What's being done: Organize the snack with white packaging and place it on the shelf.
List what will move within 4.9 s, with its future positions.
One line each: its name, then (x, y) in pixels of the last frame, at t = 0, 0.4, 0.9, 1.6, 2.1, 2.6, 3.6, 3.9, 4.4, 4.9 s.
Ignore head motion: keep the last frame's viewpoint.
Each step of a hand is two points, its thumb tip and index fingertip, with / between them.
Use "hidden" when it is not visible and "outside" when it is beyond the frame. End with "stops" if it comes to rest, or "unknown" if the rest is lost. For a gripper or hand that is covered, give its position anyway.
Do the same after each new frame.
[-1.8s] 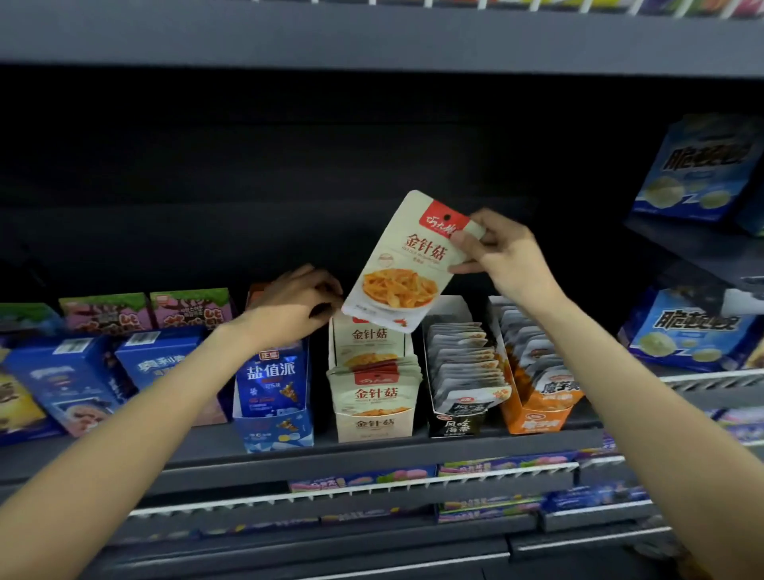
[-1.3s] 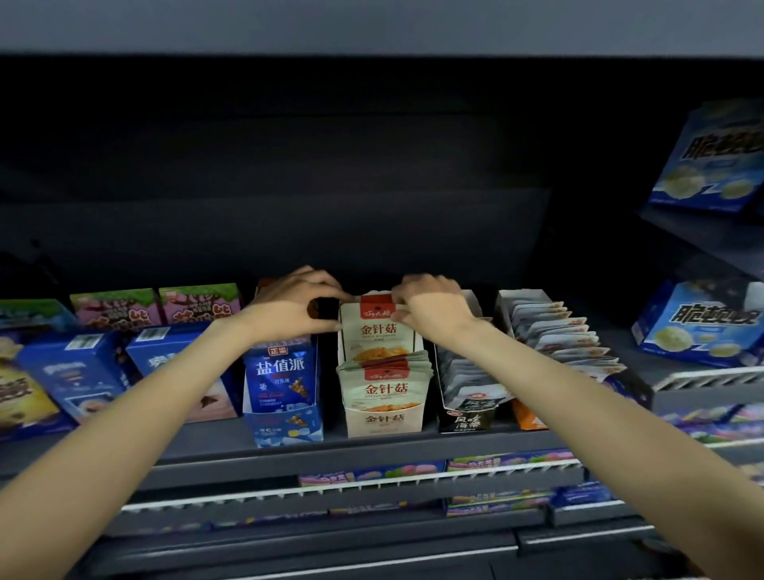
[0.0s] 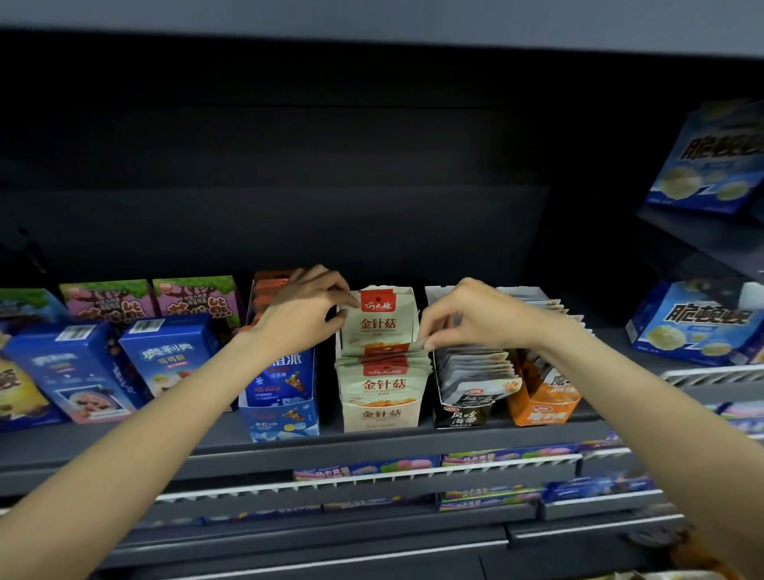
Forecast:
white enoki mushroom snack pouch: (384, 352) (436, 244) (451, 241) (458, 270) (427, 276) (438, 289) (396, 303) (379, 325) (377, 322) (377, 338)
left hand: (340, 314)/(353, 305) (354, 315)/(360, 298) (359, 270)/(379, 303) (382, 302)/(390, 301) (373, 304)/(371, 298) (382, 296)/(371, 300) (341, 313)/(346, 291) (345, 319)/(353, 291) (355, 310)/(367, 297) (367, 332)/(378, 307)
right hand: (420, 344)/(415, 341) (494, 209)/(497, 209) (507, 234)/(505, 227) (461, 221)/(464, 215) (462, 246)/(465, 233) (502, 260)/(484, 250) (423, 263)/(411, 258) (390, 302)/(394, 291) (387, 287)/(394, 275) (413, 346)/(397, 341)

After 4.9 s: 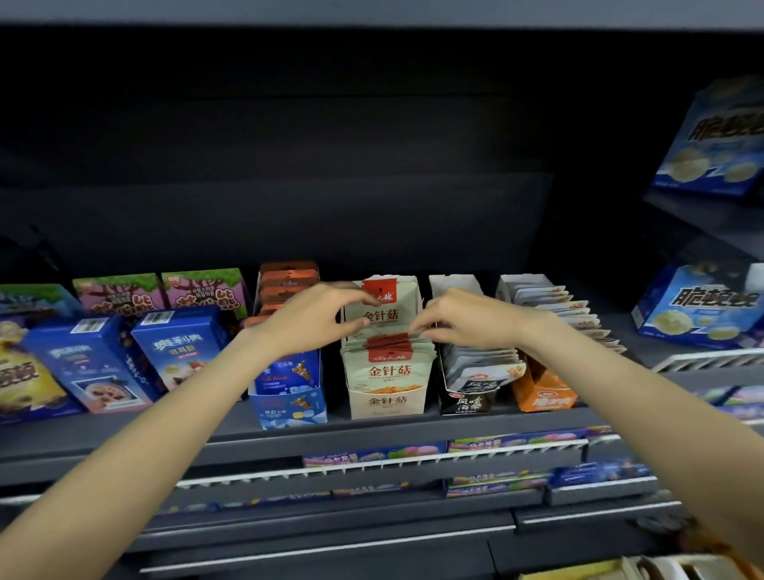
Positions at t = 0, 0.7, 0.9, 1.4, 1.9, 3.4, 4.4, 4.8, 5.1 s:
white enoki mushroom snack pouch: (388, 340) (414, 261) (423, 247) (445, 287) (425, 277) (440, 238) (380, 313) (385, 327) (385, 327)
left hand: (372, 321)/(383, 297) (356, 292)/(367, 283) (360, 267)/(369, 281) (371, 287)/(380, 279) (380, 291)/(378, 279) (361, 286)/(371, 282) (351, 293)/(357, 280) (352, 299)/(360, 283) (363, 319)/(367, 312)
right hand: (418, 334)/(402, 330) (462, 223)/(455, 226) (481, 216)/(473, 217) (474, 256)/(468, 250) (474, 251)/(465, 250) (488, 207)/(486, 200) (392, 290)/(406, 254) (437, 312)/(425, 306) (425, 328)/(401, 323)

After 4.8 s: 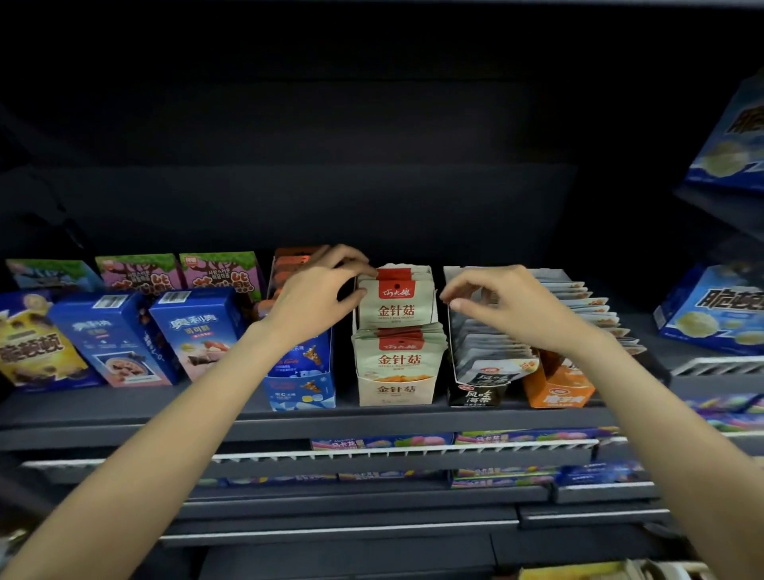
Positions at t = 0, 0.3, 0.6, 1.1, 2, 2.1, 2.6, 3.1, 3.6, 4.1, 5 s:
white enoki mushroom snack pouch: hidden hidden (404, 325) (433, 234) (421, 305) (420, 304) (427, 242) (418, 269) (393, 308) (400, 316) (400, 316)
white enoki mushroom snack pouch: hidden hidden hidden hidden hidden hidden hidden hidden hidden (404, 339) (398, 236)
left hand: (365, 287)/(374, 271) (375, 307)/(379, 300) (379, 310)/(392, 308) (378, 285)/(385, 270) (355, 311)/(359, 309) (351, 308)/(353, 309) (356, 263)/(352, 258) (380, 352)/(387, 327) (376, 363)/(384, 331) (372, 354)/(378, 336) (379, 263)/(371, 232)
right hand: (450, 303)/(438, 296) (438, 319)/(413, 313) (430, 325)/(426, 321) (488, 202)/(491, 201) (480, 251)/(476, 231) (482, 247)/(472, 227) (486, 224)/(483, 222) (472, 217)/(468, 219) (410, 283)/(425, 256) (443, 330)/(418, 322) (430, 202)/(417, 185)

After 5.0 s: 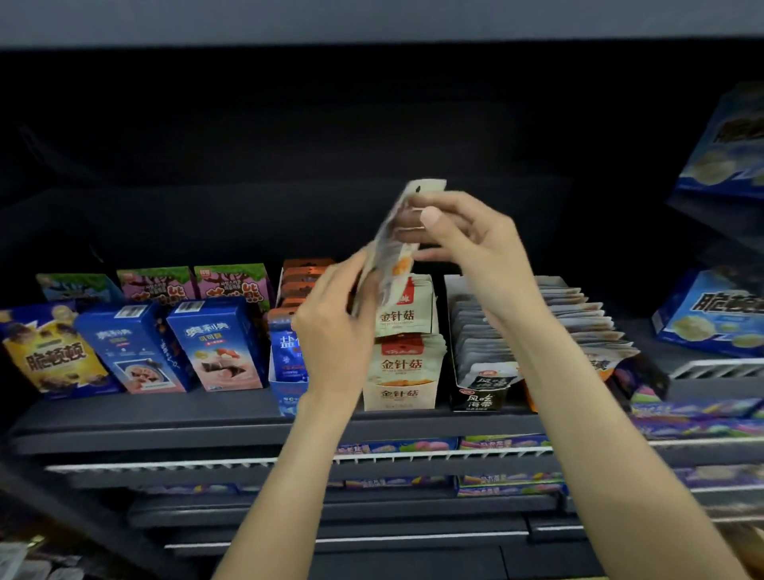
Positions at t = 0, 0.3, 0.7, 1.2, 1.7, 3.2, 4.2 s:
white enoki mushroom snack pouch: (395, 245) (368, 257) (352, 253) (380, 240) (382, 279) (396, 307) (396, 307)
white enoki mushroom snack pouch: hidden hidden hidden hidden hidden (396, 336) (388, 242)
left hand: (379, 271)/(371, 242) (347, 273)/(340, 246) (344, 273)/(327, 247) (345, 233)/(334, 215) (356, 267)/(351, 250) (377, 334)/(383, 330) (273, 209)/(298, 204)
right hand: (424, 215)/(412, 198) (413, 293)/(406, 255) (363, 337)/(376, 283) (424, 281)/(425, 267) (419, 355)/(425, 311) (428, 349)/(421, 337) (457, 255)/(438, 255)

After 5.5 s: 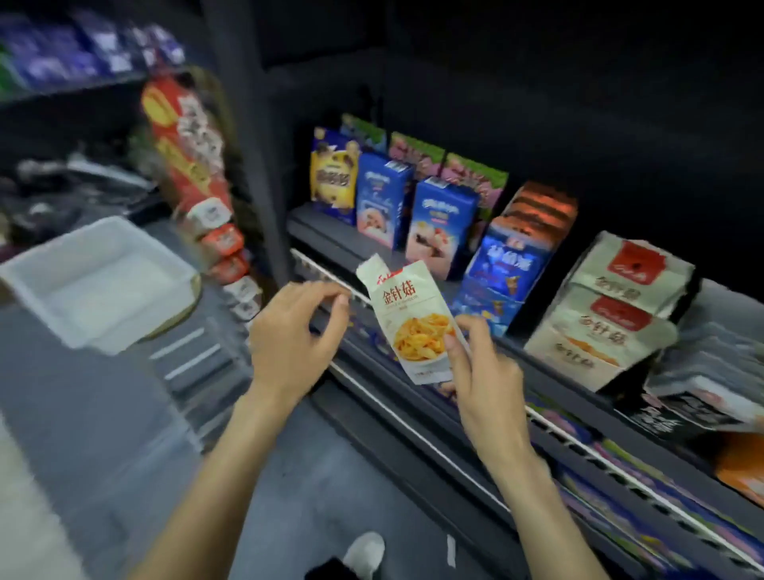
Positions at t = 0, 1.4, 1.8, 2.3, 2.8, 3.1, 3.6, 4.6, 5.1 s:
white enoki mushroom snack pouch: (413, 318) (94, 261) (90, 277) (88, 292) (88, 292) (88, 292) hidden hidden hidden
left hand: (341, 292)/(348, 293) (12, 311)/outside (25, 302)/(6, 294) (9, 269)/(21, 268) (88, 300)/(105, 302) (135, 412)/(156, 410) (248, 509)/(266, 506) (645, 388)/(655, 374) (600, 301)/(610, 290)
right hand: (448, 339)/(447, 325) (110, 262)/(108, 256) (101, 283)/(111, 275) (91, 275)/(104, 270) (120, 336)/(129, 345) (142, 511)/(160, 501) outside outside (672, 317)/(640, 288)

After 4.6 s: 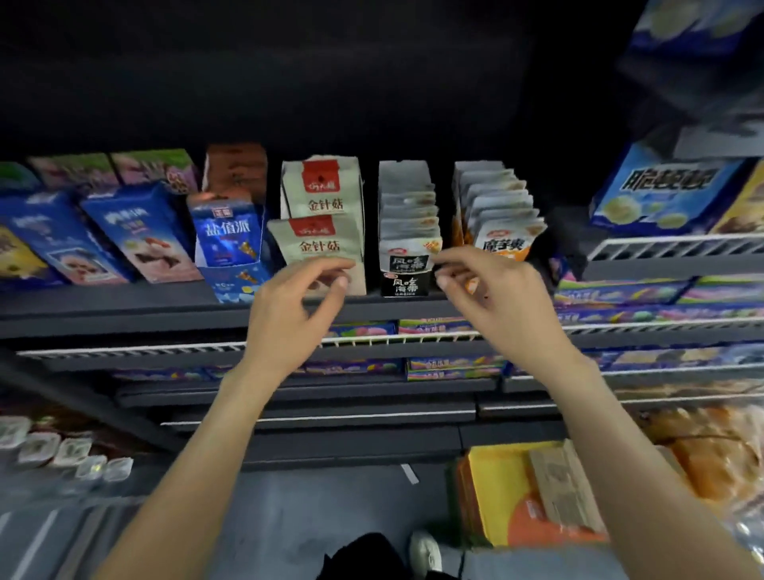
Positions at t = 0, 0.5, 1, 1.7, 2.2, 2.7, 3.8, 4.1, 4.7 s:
white enoki mushroom snack pouch: hidden hidden (314, 214) (304, 97) (308, 143) (315, 121) (324, 200) (318, 196) (313, 190)
left hand: (343, 275)/(351, 259) (299, 224)/(303, 209) (311, 227)/(301, 171) (247, 147)/(244, 138) (241, 187)/(245, 176) (235, 152)/(239, 144) (280, 237)/(291, 225) (280, 230)/(292, 221) (283, 241)/(293, 234)
right hand: (443, 275)/(432, 256) (352, 206)/(325, 195) (350, 212)/(342, 206) (383, 70)/(375, 66) (370, 113)/(365, 95) (384, 101)/(359, 78) (325, 171)/(335, 130) (332, 177)/(334, 169) (338, 216)/(327, 214)

